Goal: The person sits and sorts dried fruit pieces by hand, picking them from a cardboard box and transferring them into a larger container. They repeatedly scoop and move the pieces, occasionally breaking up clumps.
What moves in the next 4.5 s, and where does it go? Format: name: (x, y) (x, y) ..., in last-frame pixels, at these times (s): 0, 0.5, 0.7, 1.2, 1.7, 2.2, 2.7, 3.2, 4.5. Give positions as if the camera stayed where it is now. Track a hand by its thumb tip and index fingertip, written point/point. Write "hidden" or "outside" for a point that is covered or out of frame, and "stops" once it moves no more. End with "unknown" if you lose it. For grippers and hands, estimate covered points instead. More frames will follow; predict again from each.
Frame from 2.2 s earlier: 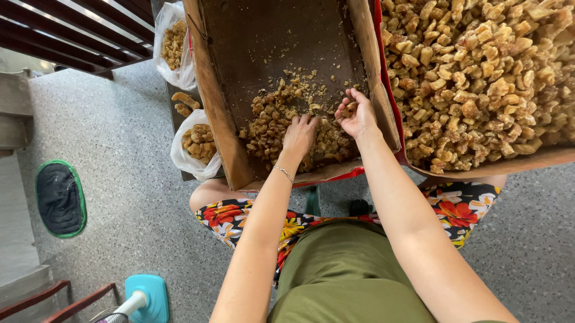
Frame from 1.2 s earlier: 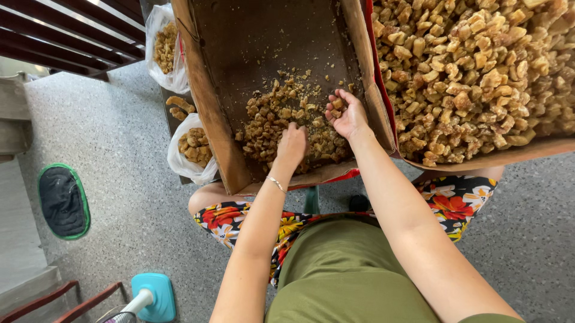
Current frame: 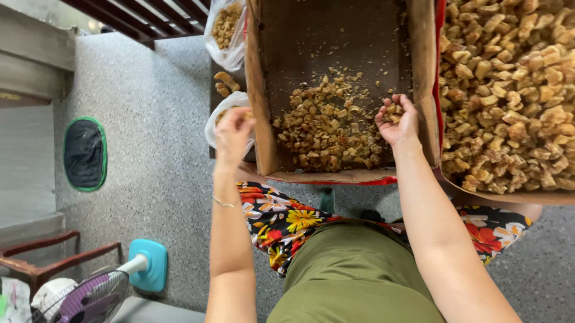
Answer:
handful of dried fruit pieces: (393, 111) (391, 113) (390, 112) (390, 114) (385, 111) (393, 106) (392, 104) (391, 105) (411, 95)
left hand: (254, 123)/(251, 113) (242, 104)/(239, 95) (293, 97)/(297, 92) (333, 114)/(345, 105) (343, 108)/(345, 104) (348, 102)/(355, 97) (325, 110)/(331, 109) (333, 123)/(337, 120) (298, 118)/(300, 110)
right hand: (403, 96)/(397, 99) (405, 95)/(395, 97) (405, 94)/(395, 96) (401, 93)/(391, 93) (400, 92)/(387, 93) (403, 88)/(388, 93) (416, 84)/(393, 84) (412, 85)/(393, 85) (427, 70)/(415, 77)

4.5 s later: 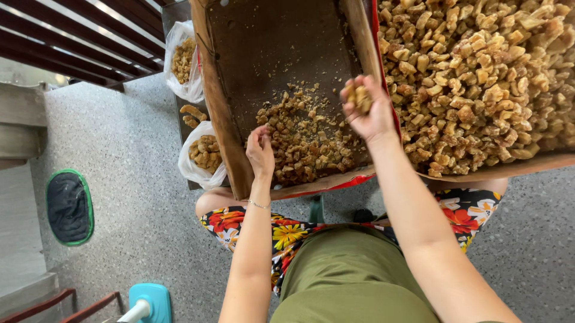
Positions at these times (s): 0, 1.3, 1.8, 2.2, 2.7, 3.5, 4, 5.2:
handful of dried fruit pieces: hidden hidden (323, 128) (324, 127) (320, 130) (322, 129) (343, 125) (333, 123)
left hand: (265, 136)/(265, 127) (268, 108)/(275, 107) (265, 112)/(269, 104) (279, 128)/(276, 114) (285, 111)/(284, 99) (291, 115)/(292, 107) (296, 120)/(295, 114) (293, 112)/(294, 109)
right hand: (369, 74)/(360, 82) (319, 113)/(315, 114) (325, 109)/(319, 115) (325, 109)/(320, 114) (327, 103)/(310, 109) (333, 104)/(313, 110) (361, 108)/(344, 114) (349, 103)/(333, 112)

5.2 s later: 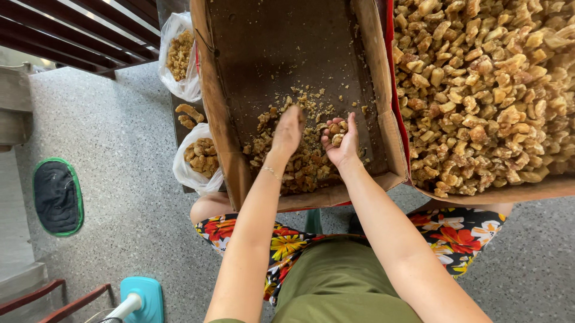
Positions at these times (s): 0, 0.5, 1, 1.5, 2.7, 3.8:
handful of dried fruit pieces: (337, 133) (333, 133) (330, 135) (332, 134) (332, 133) (322, 133)
left hand: (295, 119)/(296, 116) (288, 115)/(288, 107) (280, 109)/(275, 102) (274, 123)/(277, 110) (263, 121)/(263, 112) (301, 127)/(302, 124)
right hand: (355, 113)/(338, 122) (347, 113)/(334, 122) (343, 113)/(330, 122) (344, 113)/(331, 121) (342, 113)/(331, 121) (344, 112)/(319, 115)

